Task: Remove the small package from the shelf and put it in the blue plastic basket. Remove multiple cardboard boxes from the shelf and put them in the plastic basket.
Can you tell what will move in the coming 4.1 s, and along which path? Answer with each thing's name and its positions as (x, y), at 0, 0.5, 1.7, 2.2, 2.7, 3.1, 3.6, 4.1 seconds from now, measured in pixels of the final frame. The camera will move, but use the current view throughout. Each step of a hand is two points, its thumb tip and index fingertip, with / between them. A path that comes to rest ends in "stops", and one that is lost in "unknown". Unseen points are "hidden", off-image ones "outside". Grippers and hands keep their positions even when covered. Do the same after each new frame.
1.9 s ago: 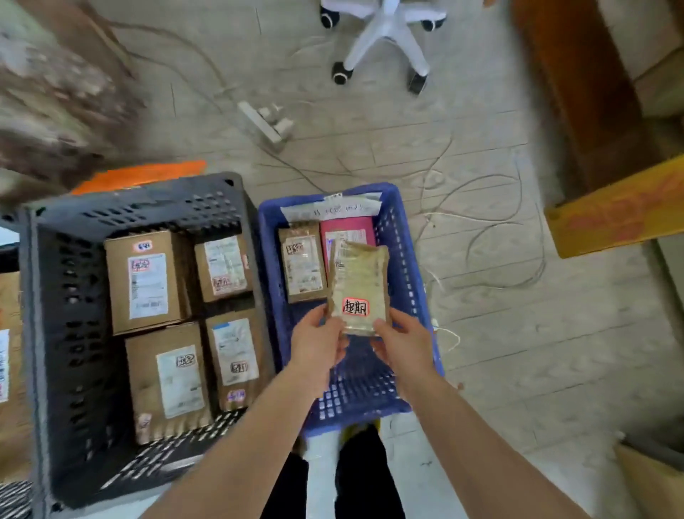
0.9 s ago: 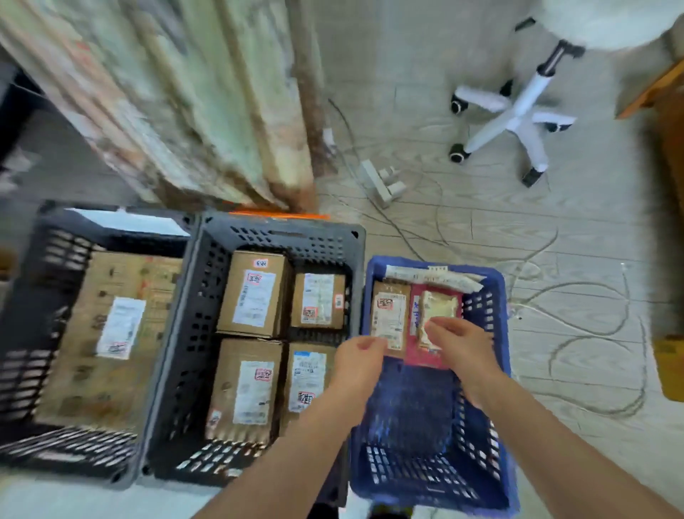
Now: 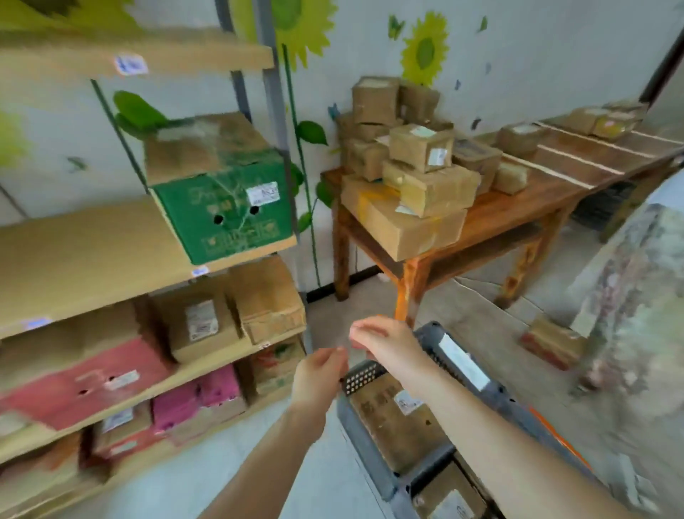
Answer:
left hand: (343, 352)/(350, 365) outside outside outside outside outside outside outside
right hand: (351, 328)/(347, 327) outside outside outside outside outside outside outside

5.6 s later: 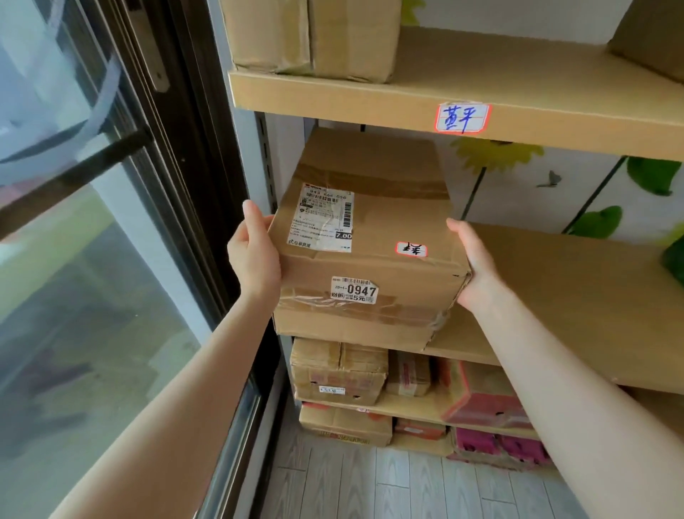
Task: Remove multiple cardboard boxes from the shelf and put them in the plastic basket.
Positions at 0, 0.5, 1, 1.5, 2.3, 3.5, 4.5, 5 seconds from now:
large cardboard box labeled 0947: (369, 241) (364, 240) (365, 234) (373, 260) stops
cardboard box with purple print labeled 0151: (338, 371) (338, 371) (338, 371) (338, 371) (326, 454) (376, 474) outside outside
left hand: (246, 201)/(287, 222) (241, 203)/(281, 222) (237, 257)/(273, 264) (294, 349)/(287, 352) (300, 405)/(293, 408) (331, 441)/(316, 442) outside outside
right hand: (438, 222)/(429, 230) (440, 225)/(431, 233) (456, 232)/(429, 238) (396, 367)/(395, 373) (370, 402)/(382, 397) (414, 431)/(403, 424) (437, 469)/(409, 485) (367, 474)/(351, 499)

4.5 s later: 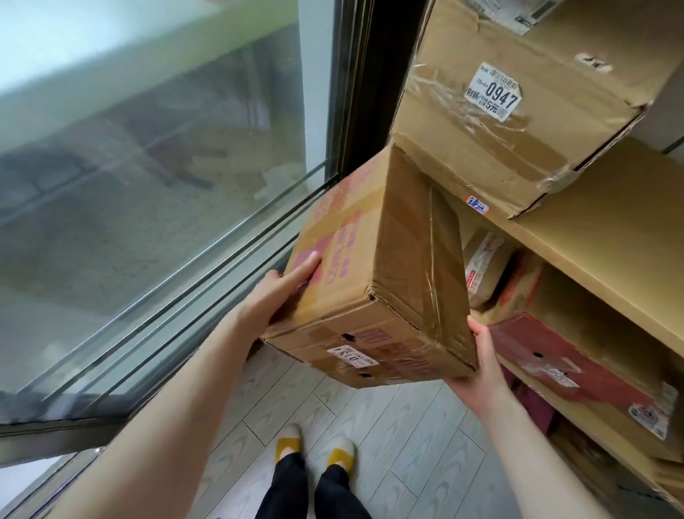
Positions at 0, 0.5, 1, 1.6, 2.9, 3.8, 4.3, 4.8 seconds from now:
cardboard box with purple print labeled 0151: (374, 273) (340, 281) (334, 279) (342, 273) (403, 271) (423, 214) (425, 221) (425, 221)
left hand: (324, 254)/(312, 286) (311, 268)/(279, 274) (299, 232)/(279, 250) (279, 237)/(276, 275) (353, 247)/(351, 249) (393, 183)/(392, 205) (385, 241)/(392, 253) (461, 274)/(448, 268)
right hand: (462, 315)/(429, 313) (413, 245)/(386, 268) (446, 282)/(419, 298) (451, 292)/(420, 299) (441, 296)/(435, 292) (466, 217)/(476, 232) (480, 265)/(472, 265) (478, 287)/(489, 285)

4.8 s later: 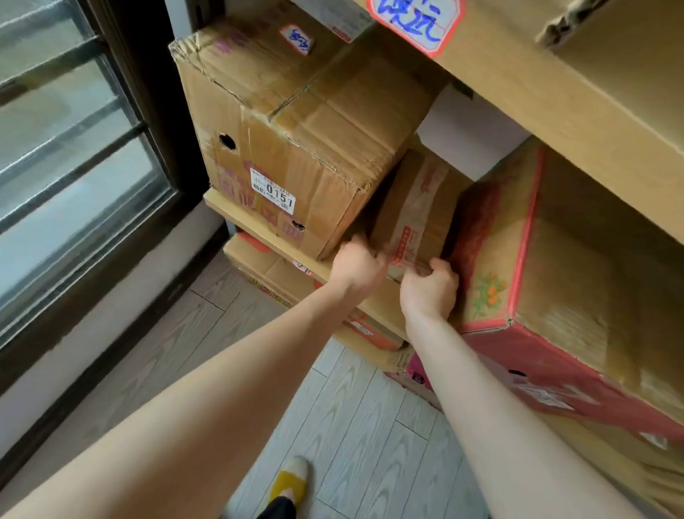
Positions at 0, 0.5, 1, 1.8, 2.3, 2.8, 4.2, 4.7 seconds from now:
small cardboard box with red-and-white tape: (417, 214) (414, 228) (391, 274) outside hidden hidden outside outside
left hand: (385, 244)/(364, 234) (383, 241)/(353, 239) (359, 282)/(335, 289) outside/(294, 511) unknown
right hand: (414, 263)/(431, 257) (410, 271)/(411, 251) (396, 320)/(421, 293) outside/(389, 485) outside unknown

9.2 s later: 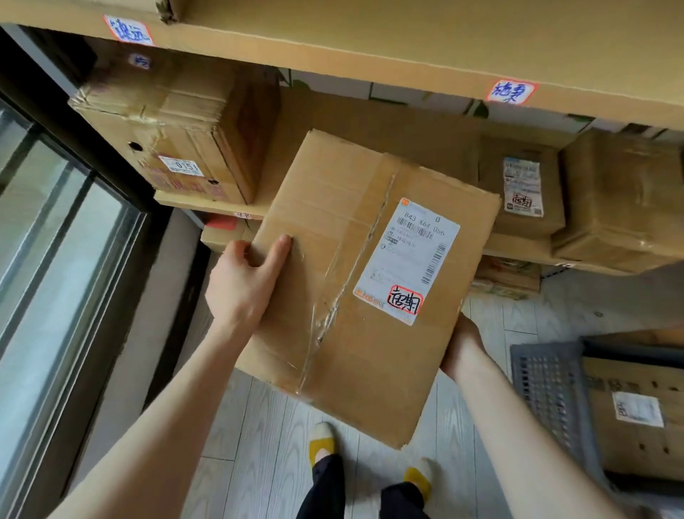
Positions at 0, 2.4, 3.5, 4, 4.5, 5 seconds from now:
red-sided cardboard fruit box: (366, 287) (656, 416) (681, 419) stops
flat cardboard box with blue-topped label: (520, 187) (520, 187) (520, 187) (525, 181) (503, 193) (496, 225)
left hand: (283, 231)/(259, 252) outside (507, 242)/(489, 236) (488, 201)/(462, 199) (457, 232)/(470, 222) (463, 236)/(438, 241)
right hand: (431, 304)/(421, 304) outside (598, 263)/(593, 271) (561, 210)/(565, 205) (538, 233)/(539, 230) (545, 269)/(544, 262)

